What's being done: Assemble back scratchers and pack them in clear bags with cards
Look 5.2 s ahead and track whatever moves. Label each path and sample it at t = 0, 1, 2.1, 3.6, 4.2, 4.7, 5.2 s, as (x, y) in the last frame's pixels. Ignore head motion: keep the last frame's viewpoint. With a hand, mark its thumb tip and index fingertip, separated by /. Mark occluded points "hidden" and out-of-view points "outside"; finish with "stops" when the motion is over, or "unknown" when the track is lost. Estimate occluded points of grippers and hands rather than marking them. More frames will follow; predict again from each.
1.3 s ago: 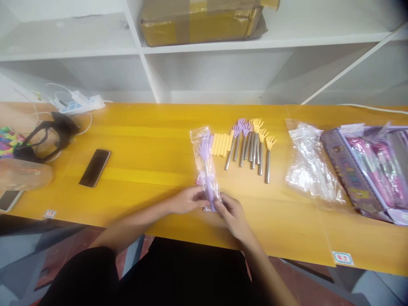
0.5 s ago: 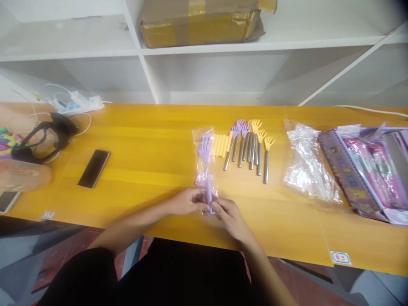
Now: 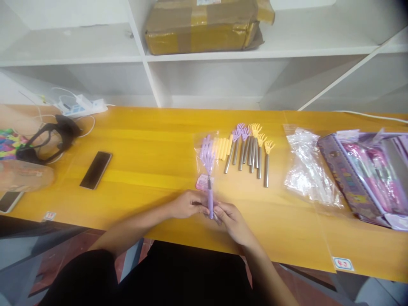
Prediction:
purple back scratcher in clear bag: (209, 177) (188, 190) (193, 209) (197, 209) (200, 207) stops
small pink and purple card: hidden (204, 182) (201, 186) (197, 183) (208, 166) (218, 156) (205, 165)
left hand: (212, 214)/(215, 213) (181, 161)/(184, 161) (193, 170)/(189, 168) (200, 184)/(195, 164) (199, 186)/(196, 164) unknown
right hand: (214, 207)/(215, 221) (212, 203)/(212, 209) (209, 187)/(207, 187) (203, 182)/(203, 183) (211, 170)/(210, 172) (218, 160)/(221, 159) (212, 165)/(212, 165)

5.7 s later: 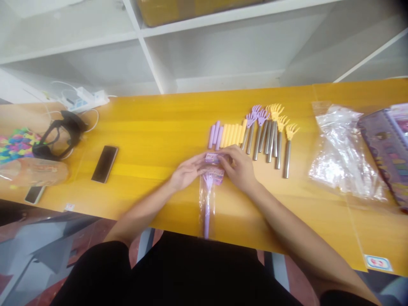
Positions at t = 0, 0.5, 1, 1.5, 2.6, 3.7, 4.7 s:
small pink and purple card: (213, 158) (212, 158) (212, 159) (207, 164) (206, 167) (209, 170) (215, 168)
left hand: (197, 168)/(210, 153) (195, 167)/(209, 153) (192, 165)/(209, 152) (192, 165)/(208, 151) (204, 165)/(210, 162) (210, 170)/(208, 161) (210, 180)/(214, 167)
right hand: (220, 157)/(216, 154) (219, 157)/(218, 155) (218, 157)/(219, 158) (216, 165)/(211, 160) (212, 170)/(209, 171) (211, 171)/(214, 165) (204, 218)/(206, 211)

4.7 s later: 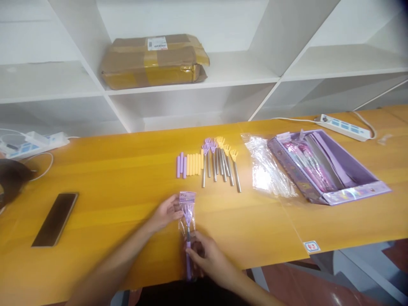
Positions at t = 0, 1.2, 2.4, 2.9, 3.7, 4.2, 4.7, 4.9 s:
purple back scratcher in clear bag: (188, 234) (310, 163) (306, 163) stops
purple claw telescopic back scratcher: (214, 159) (214, 159) (214, 159) (214, 159) (214, 159) (214, 160) (221, 159) (223, 154)
purple handle grip: (178, 167) (178, 167) (178, 167) (178, 167) (178, 167) (177, 168) (171, 167) (169, 163)
left hand: (183, 212)/(186, 197) (184, 214)/(189, 213) unknown
right hand: (184, 256)/(185, 247) (308, 163)/(307, 168) unknown

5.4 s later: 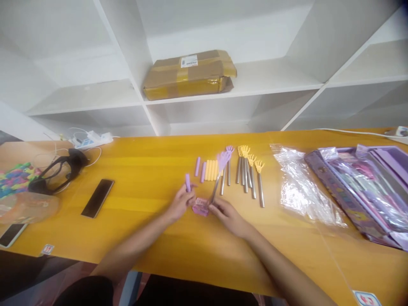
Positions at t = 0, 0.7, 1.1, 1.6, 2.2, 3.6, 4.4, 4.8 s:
purple claw telescopic back scratcher: (217, 180) (210, 221) (247, 187) (237, 193) (235, 196) (231, 198) (228, 197) (226, 198)
purple handle grip: (188, 184) (205, 220) (205, 210) (199, 205) (202, 210) (199, 210) stops
left hand: (195, 189)/(197, 187) (209, 225)/(209, 236) (202, 213)/(213, 209) (202, 210)/(210, 201) (205, 212)/(209, 207) (206, 213)/(207, 212) stops
right hand: (209, 205)/(211, 212) (216, 203)/(215, 211) (258, 177)/(258, 185) (246, 180)/(248, 190) (262, 177)/(254, 184) (250, 181)/(256, 190) (241, 183)/(243, 178) (242, 182)/(236, 181)

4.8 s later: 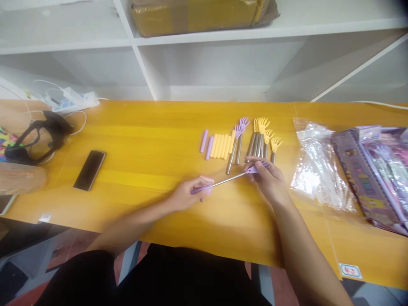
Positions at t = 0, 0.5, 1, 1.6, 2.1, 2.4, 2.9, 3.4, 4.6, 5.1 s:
purple claw telescopic back scratcher: (233, 178) (232, 179) (224, 182) (226, 180) (218, 192) (218, 188) (237, 191) (239, 193) (240, 194) (216, 194)
purple handle grip: (201, 190) (201, 189) (199, 190) (198, 187) (196, 191) (173, 181) (141, 179) (143, 178) (169, 189) (194, 192)
left hand: (210, 192)/(210, 190) (210, 191)/(209, 191) (209, 191)/(206, 193) (204, 191)/(210, 179) (199, 194)/(205, 189) (180, 185)/(189, 181) (149, 180)/(153, 175) (143, 182)/(149, 177) (168, 197)/(179, 190) (192, 195)/(201, 189)
right hand: (255, 162)/(247, 159) (253, 166)/(242, 162) (238, 172)/(229, 169) (241, 173)/(236, 172) (233, 196)/(226, 192) (251, 197)/(243, 193) (329, 202)/(329, 201) (330, 207)/(332, 205) (298, 204)/(290, 196) (229, 196)/(225, 194)

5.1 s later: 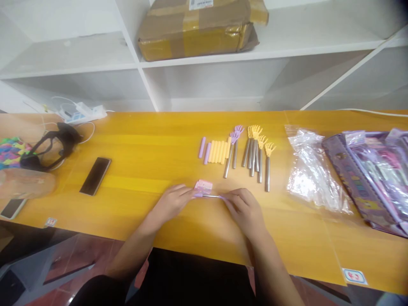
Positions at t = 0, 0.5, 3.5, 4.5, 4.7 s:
purple claw telescopic back scratcher: (215, 196) (216, 196) (246, 198) (239, 198) (215, 204)
purple handle grip: (193, 195) (194, 195) (145, 183) (148, 189) (195, 203)
left hand: (192, 198)/(200, 192) (193, 198)/(201, 193) (142, 185)/(146, 180) (147, 193)/(153, 189) (184, 203)/(187, 200)

